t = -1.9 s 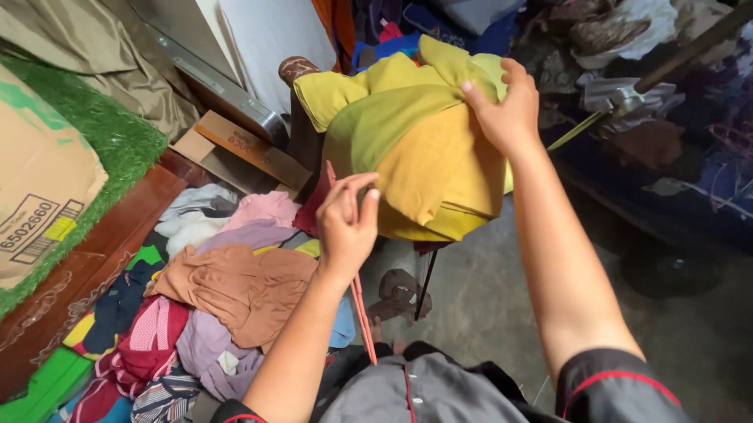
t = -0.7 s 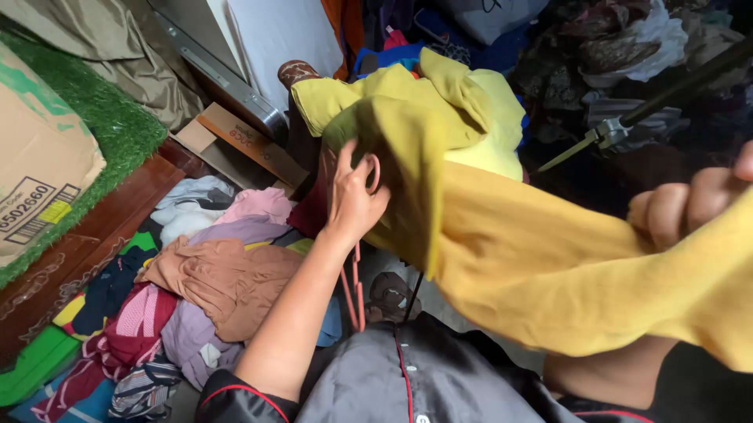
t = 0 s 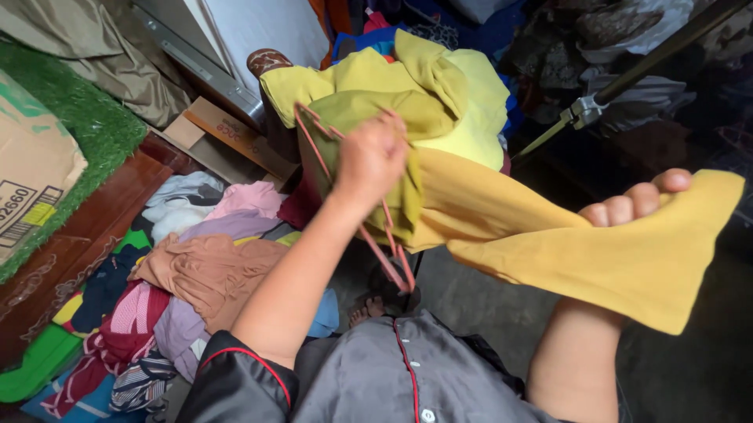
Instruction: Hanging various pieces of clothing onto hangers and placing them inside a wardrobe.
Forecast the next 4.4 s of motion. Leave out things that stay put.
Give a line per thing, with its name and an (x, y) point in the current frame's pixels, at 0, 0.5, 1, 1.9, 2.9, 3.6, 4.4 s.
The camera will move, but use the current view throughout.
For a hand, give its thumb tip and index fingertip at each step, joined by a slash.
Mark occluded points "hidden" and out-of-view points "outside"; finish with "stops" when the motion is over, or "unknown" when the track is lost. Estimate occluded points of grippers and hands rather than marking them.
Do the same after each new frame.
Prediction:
pink plastic hanger: (367, 206) (335, 141) (363, 186) (231, 314) (200, 294) (181, 336) (201, 362)
mustard yellow scarf: (565, 241) (574, 273) (589, 325) (293, 276) (265, 241) (283, 252) (299, 267)
green, yellow and maroon ombre scarf: (376, 135) (348, 90) (408, 128) stops
left hand: (394, 137)/(388, 139) (302, 32)/(288, 52) (388, 88)/(388, 60) (137, 267)/(219, 183) (59, 223)/(186, 198) (46, 297)/(210, 257) (105, 337)/(251, 283)

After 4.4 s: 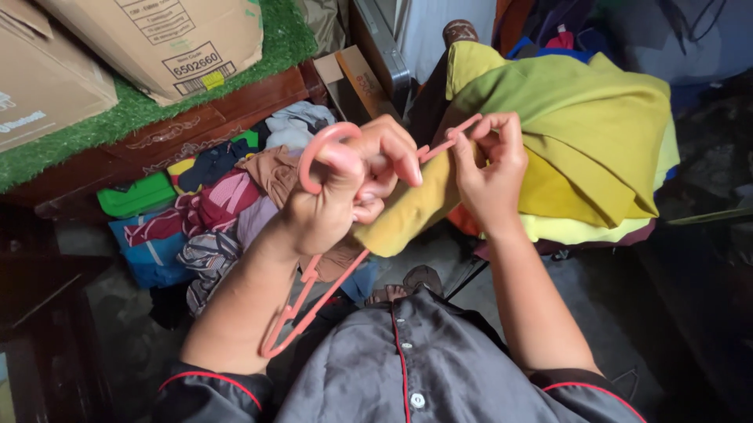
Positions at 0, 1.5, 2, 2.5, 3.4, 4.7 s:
pink plastic hanger: (359, 217) (381, 212) (320, 278) (321, 326) outside (327, 419)
mustard yellow scarf: (412, 206) (398, 224) (352, 277) (424, 285) outside (300, 322)
green, yellow and maroon ombre scarf: (565, 135) (551, 110) (441, 126) (381, 265) (398, 348) (405, 352)
left hand: (334, 150)/(408, 184) (459, 169)/(399, 64) (360, 254)/(385, 187) (347, 301)/(358, 232) (325, 341)/(326, 328) (394, 335)/(368, 327)
right hand: (450, 138)/(470, 137) (616, 50)/(622, 43) (529, 12)/(560, 9) (447, 206)/(403, 216) (445, 345)/(446, 320) (410, 344)/(414, 307)

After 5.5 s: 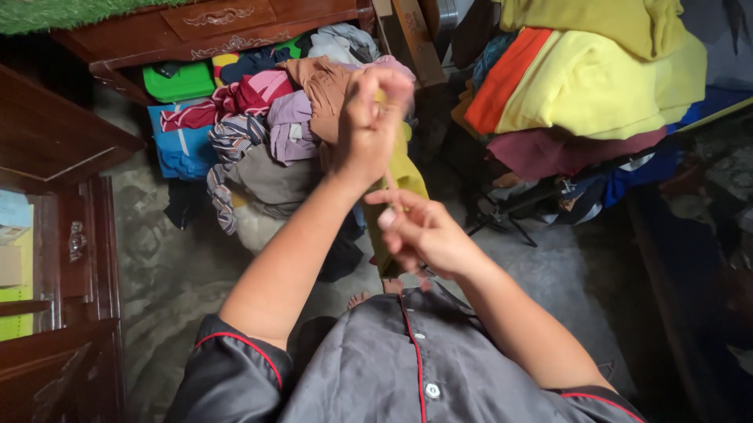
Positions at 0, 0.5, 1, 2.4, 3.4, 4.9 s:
pink plastic hanger: (387, 179) (451, 113) (458, 128) (496, 114) (431, 96) (393, 37)
mustard yellow scarf: (402, 147) (354, 108) hidden (388, 57) (462, 10) outside
green, yellow and maroon ombre scarf: (394, 200) (398, 183) (423, 182) (426, 181) (452, 111) (362, 108)
olive yellow scarf: (594, 18) (594, 18) (594, 18) (594, 18) (594, 18) (427, 74)
left hand: (412, 98)/(404, 85) (388, 180)/(391, 176) (428, 113)/(433, 111) (409, 112)/(404, 120) (442, 47)/(445, 63) outside/(422, 18)
right hand: (391, 209)/(374, 200) (471, 162)/(442, 171) (467, 169)/(452, 188) (534, 183)/(505, 202) (624, 40)/(689, 45) (381, 98)/(389, 73)

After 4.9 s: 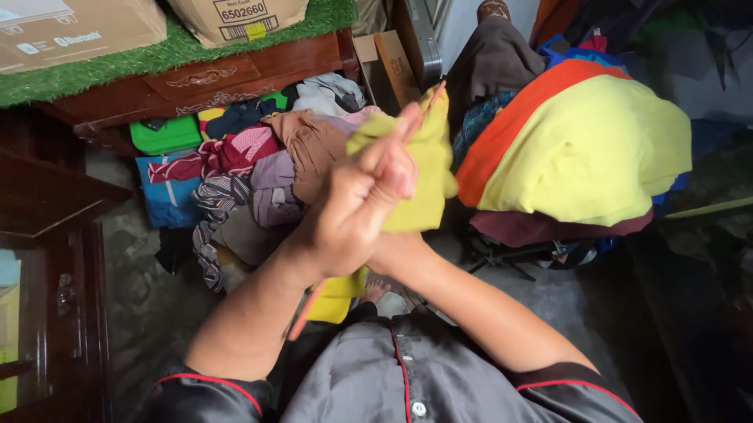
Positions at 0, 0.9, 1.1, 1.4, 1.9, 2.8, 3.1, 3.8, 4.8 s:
pink plastic hanger: (365, 211) (392, 211) (397, 219) (405, 207) (397, 186) (413, 185) (422, 182) (466, 183) (443, 163)
mustard yellow scarf: (435, 103) (481, 135) (492, 146) (504, 129) (463, 106) (454, 101) (454, 102) hidden hidden
green, yellow and maroon ombre scarf: (333, 294) (367, 286) (372, 289) (402, 280) (403, 249) (417, 235) (418, 233) (443, 215) (417, 201)
olive yellow scarf: (412, 170) (408, 207) (421, 221) (425, 207) (428, 176) (438, 168) (440, 172) (454, 141) hidden
pale lemon yellow scarf: (588, 147) (588, 147) (588, 147) (588, 147) (588, 147) (586, 146) (599, 158) (599, 158) (604, 147)
left hand: (396, 162)/(396, 184) (376, 162)/(383, 193) (392, 179)/(399, 206) (382, 175)/(396, 184) (391, 150)/(397, 145) (434, 142)/(406, 166) (453, 133)/(427, 155) (517, 126)/(508, 123) (491, 113)/(478, 119)
right hand: (365, 201)/(373, 177) (442, 189)/(431, 182) (447, 183)/(429, 184) (446, 180)/(453, 172) (504, 203)/(529, 192) (582, 134)/(584, 137) (533, 123)/(573, 109) (532, 129)/(577, 120) (547, 165)/(553, 173)

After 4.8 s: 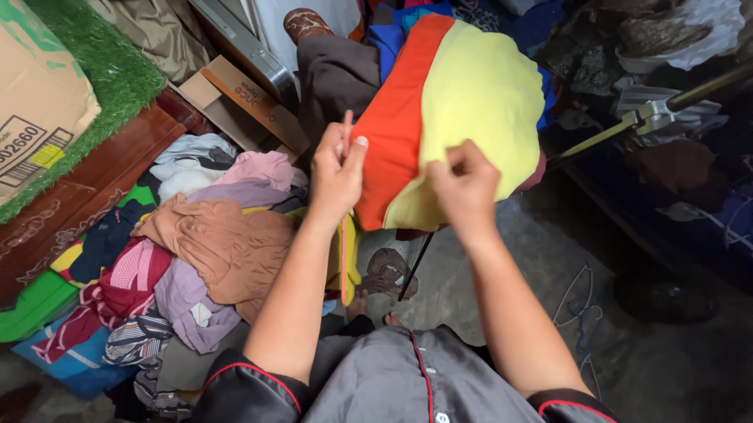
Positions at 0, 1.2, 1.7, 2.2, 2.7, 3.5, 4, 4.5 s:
pink plastic hanger: (344, 211) (341, 198) (393, 241) (380, 219) (373, 197) (315, 303) outside outside
mustard yellow scarf: hidden hidden hidden hidden hidden (343, 201) outside outside
green, yellow and maroon ombre scarf: (341, 264) (357, 263) (386, 298) (387, 269) (386, 265) (351, 367) outside outside
olive yellow scarf: hidden hidden (357, 209) (349, 182) (348, 210) (345, 276) outside outside
pale lemon yellow scarf: (480, 118) (534, 224) (465, 222) (484, 248) (592, 317) (499, 284) (419, 346) outside
left hand: (361, 137)/(352, 149) (373, 120)/(354, 119) (455, 213)/(399, 142) (409, 161)/(398, 147) (399, 143)/(385, 134) (273, 245)/(316, 250) outside outside
right hand: (440, 162)/(450, 168) (585, 293)/(558, 229) (469, 256)/(462, 241) (510, 279)/(487, 262) (616, 313)/(586, 285) (486, 302)/(482, 288) outside outside

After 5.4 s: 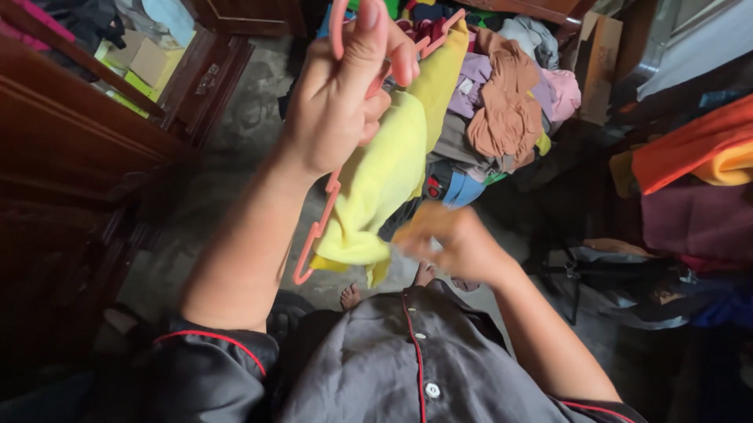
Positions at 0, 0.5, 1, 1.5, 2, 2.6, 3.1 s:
pink plastic hanger: (359, 135) (270, 171) (183, 194) (169, 34) outside outside outside
mustard yellow scarf: (453, 47) (369, 109) (199, 106) outside outside outside hidden
green, yellow and maroon ombre scarf: (324, 263) (219, 300) hidden hidden hidden hidden hidden
olive yellow scarf: (435, 88) (350, 136) (210, 144) (91, 39) outside outside outside
pale lemon yellow scarf: (376, 182) (317, 219) (205, 220) (180, 103) outside outside outside
left hand: (364, 8)/(397, 80) (243, 73)/(305, 107) (138, 103)/(194, 148) (175, 14)/outside outside outside outside
right hand: (406, 246)/(396, 235) (373, 186)/(369, 178) (287, 181)/(296, 167) (219, 108)/(218, 70) outside outside outside

